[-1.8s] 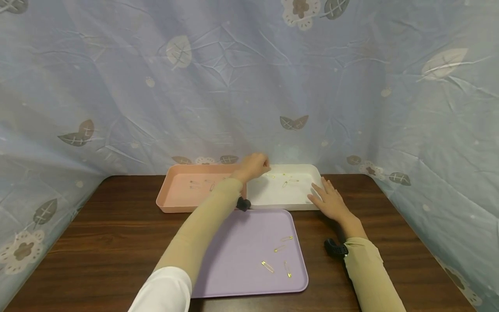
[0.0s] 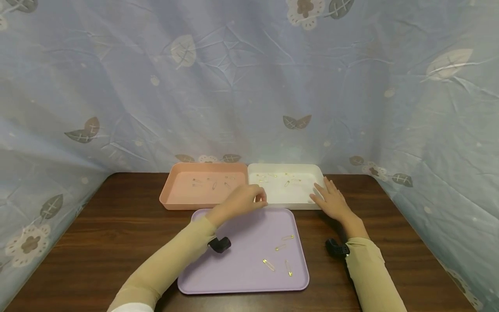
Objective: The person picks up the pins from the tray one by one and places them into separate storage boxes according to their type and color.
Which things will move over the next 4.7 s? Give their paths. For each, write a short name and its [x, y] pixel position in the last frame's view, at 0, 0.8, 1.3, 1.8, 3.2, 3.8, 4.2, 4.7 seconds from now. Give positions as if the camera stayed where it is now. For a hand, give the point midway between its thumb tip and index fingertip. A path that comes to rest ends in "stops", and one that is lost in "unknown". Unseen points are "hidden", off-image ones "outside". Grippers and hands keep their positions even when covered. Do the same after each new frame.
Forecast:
gold safety pin: [269, 264] [269, 264] [269, 264] [269, 264] [271, 263] [269, 250] [270, 239] [274, 227]
left hand: [265, 203] [264, 227] [267, 241] [267, 254] [264, 258] [266, 244] [269, 232] [272, 220]

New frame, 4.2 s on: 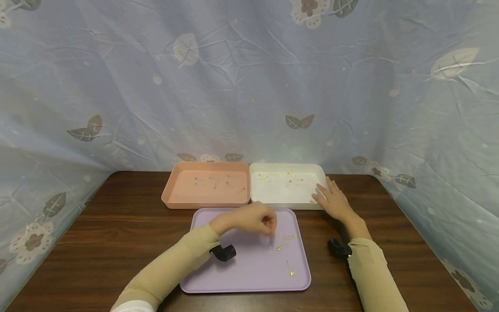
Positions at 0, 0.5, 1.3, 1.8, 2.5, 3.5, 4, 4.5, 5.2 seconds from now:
gold safety pin: [272, 239] [276, 228] [283, 205] [286, 191] [286, 180] [284, 181] stops
left hand: [270, 232] [274, 220] [282, 199] [284, 187] [284, 175] [282, 176] [283, 178] [283, 177] [283, 192]

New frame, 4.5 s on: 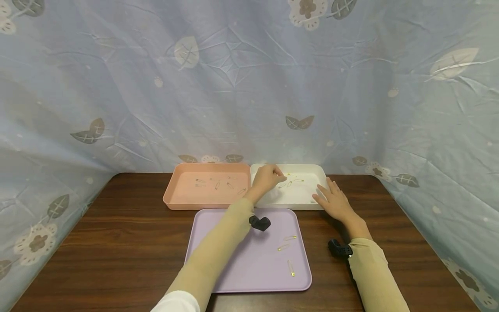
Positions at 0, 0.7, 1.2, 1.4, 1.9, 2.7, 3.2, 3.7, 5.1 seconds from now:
gold safety pin: [282, 248] [282, 248] [282, 248] [282, 248] [282, 248] [284, 248] [285, 248] [286, 243] [278, 195]
left hand: [283, 178] [283, 192] [281, 210] [282, 215] [283, 229] [279, 246] [278, 246] [279, 240] [275, 193]

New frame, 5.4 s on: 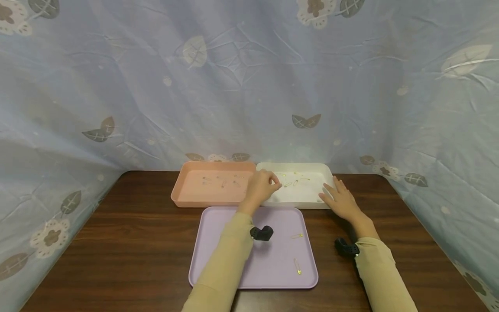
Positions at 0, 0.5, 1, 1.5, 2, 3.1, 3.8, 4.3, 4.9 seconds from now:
gold safety pin: [282, 186] [281, 182] [279, 181] hidden hidden [272, 184] stops
left hand: [278, 184] [278, 179] [277, 179] [277, 176] [278, 178] [286, 204] [295, 219] [294, 233] [293, 235]

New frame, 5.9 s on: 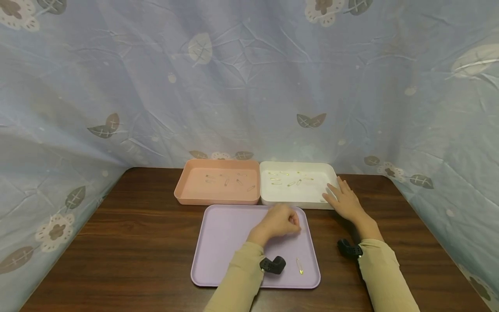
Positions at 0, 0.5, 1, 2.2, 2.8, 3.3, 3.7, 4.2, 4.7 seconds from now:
gold safety pin: [302, 230] [304, 217] [298, 205] [292, 180] [291, 173] [292, 172] [292, 171] [291, 171] hidden
left hand: [297, 228] [297, 217] [292, 205] [287, 179] [287, 172] [290, 169] stops

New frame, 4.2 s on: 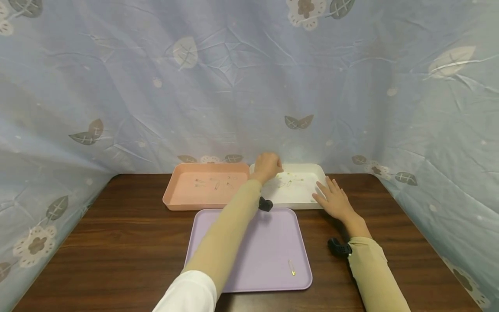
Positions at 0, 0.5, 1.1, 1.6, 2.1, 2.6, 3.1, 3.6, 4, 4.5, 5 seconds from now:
gold safety pin: [292, 269] [292, 269] [292, 269] [292, 269] [292, 269] [292, 269] [291, 268] [286, 262] [287, 247] [282, 208] [279, 188]
left hand: [281, 169] [282, 172] [283, 180] [286, 209] [289, 246] [288, 263] [284, 263] [279, 256] [280, 239] [279, 204] [275, 186]

